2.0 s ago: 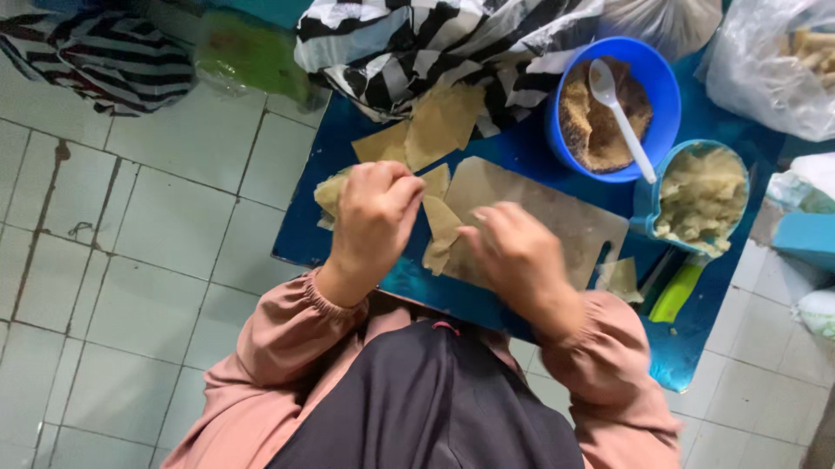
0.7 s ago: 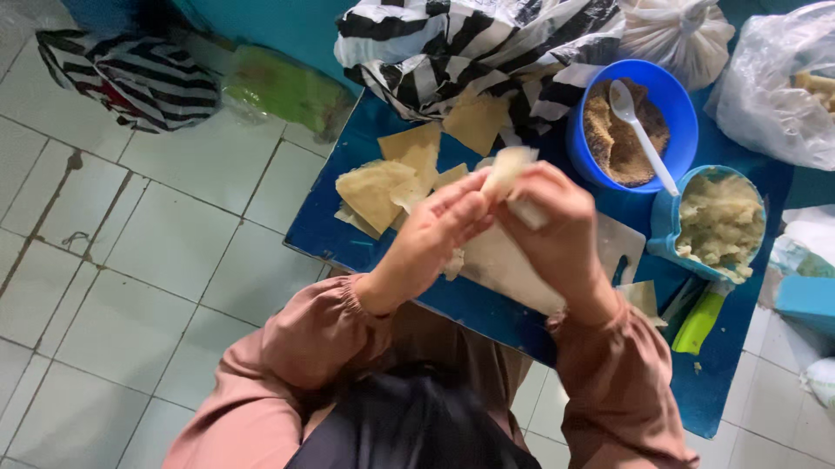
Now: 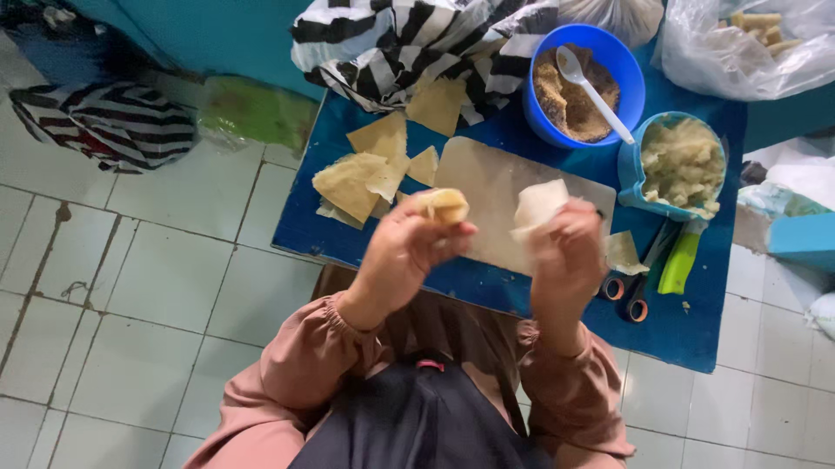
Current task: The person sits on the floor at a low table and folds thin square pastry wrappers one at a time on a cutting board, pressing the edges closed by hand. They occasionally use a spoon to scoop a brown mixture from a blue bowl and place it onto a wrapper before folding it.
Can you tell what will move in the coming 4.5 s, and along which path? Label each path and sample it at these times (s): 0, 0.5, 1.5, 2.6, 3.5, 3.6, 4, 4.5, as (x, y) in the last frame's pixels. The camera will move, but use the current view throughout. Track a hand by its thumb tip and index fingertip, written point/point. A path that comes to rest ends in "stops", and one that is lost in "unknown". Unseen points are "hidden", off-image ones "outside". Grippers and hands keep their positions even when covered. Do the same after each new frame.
thin pale pastry wrapper: (540, 206) (505, 212) (529, 187) stops
thin pale pastry wrapper: (444, 206) (462, 215) (492, 196) (501, 194) (439, 175) (440, 177) (367, 160) (412, 189)
left hand: (428, 211)/(451, 192) (481, 217)/(481, 212) (465, 193)/(498, 191) (483, 220)/(482, 204) (420, 182)/(415, 162) (406, 179)/(403, 156) (353, 165)/(345, 128) (401, 181)/(396, 169)
right hand: (539, 227)/(543, 224) (516, 227)/(516, 212) (531, 194)/(543, 189) (505, 209)/(517, 204) (462, 181)/(464, 178) (484, 172)/(484, 170) (522, 161)/(525, 161) (425, 202)/(432, 192)

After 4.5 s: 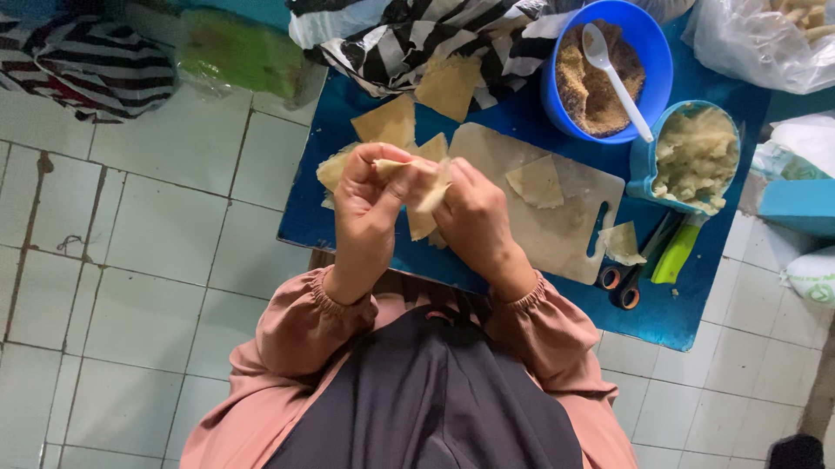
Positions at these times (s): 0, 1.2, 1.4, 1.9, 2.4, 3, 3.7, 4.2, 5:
thin pale pastry wrapper: (420, 180) (512, 228) (517, 228) stops
yellowish triangular pastry wrapper: (420, 224) (420, 224) (420, 224) (419, 214) (446, 195) (456, 228) (466, 216) (499, 241) (549, 261)
left hand: (409, 173)/(404, 160) (495, 230)/(502, 209) (491, 221)/(494, 198) (382, 170)/(379, 153) (451, 221)/(446, 202) (447, 234)/(448, 225) (406, 189)/(402, 186) (466, 248)/(465, 231) (396, 194)/(402, 171)
right hand: (430, 186)/(438, 176) (520, 235)/(531, 218) (522, 234)/(535, 222) (422, 223)/(431, 208) (465, 206)/(462, 207) (464, 235)/(463, 231) (507, 216)/(510, 201) (497, 234)/(509, 222) (570, 260)/(570, 256)

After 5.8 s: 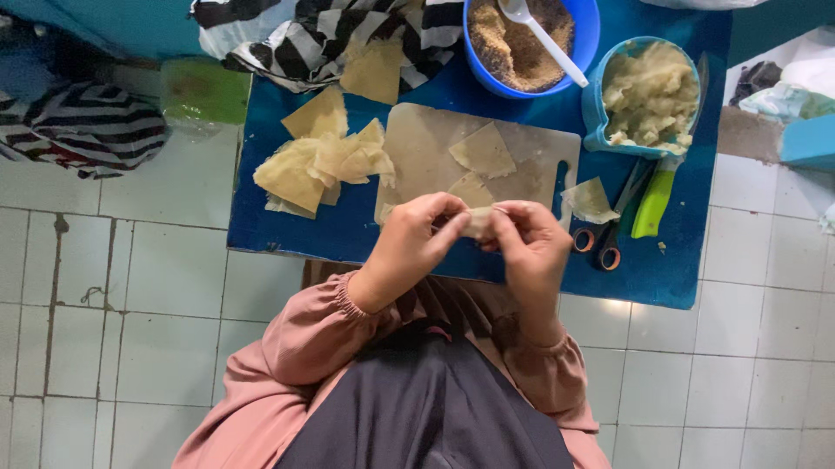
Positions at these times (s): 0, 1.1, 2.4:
yellowish triangular pastry wrapper: (478, 223) (460, 202) (477, 211)
left hand: (466, 218)/(463, 211) (433, 215)/(424, 206) (463, 249)/(475, 222)
right hand: (495, 210)/(494, 207) (472, 209)/(482, 208) (531, 214)/(534, 205)

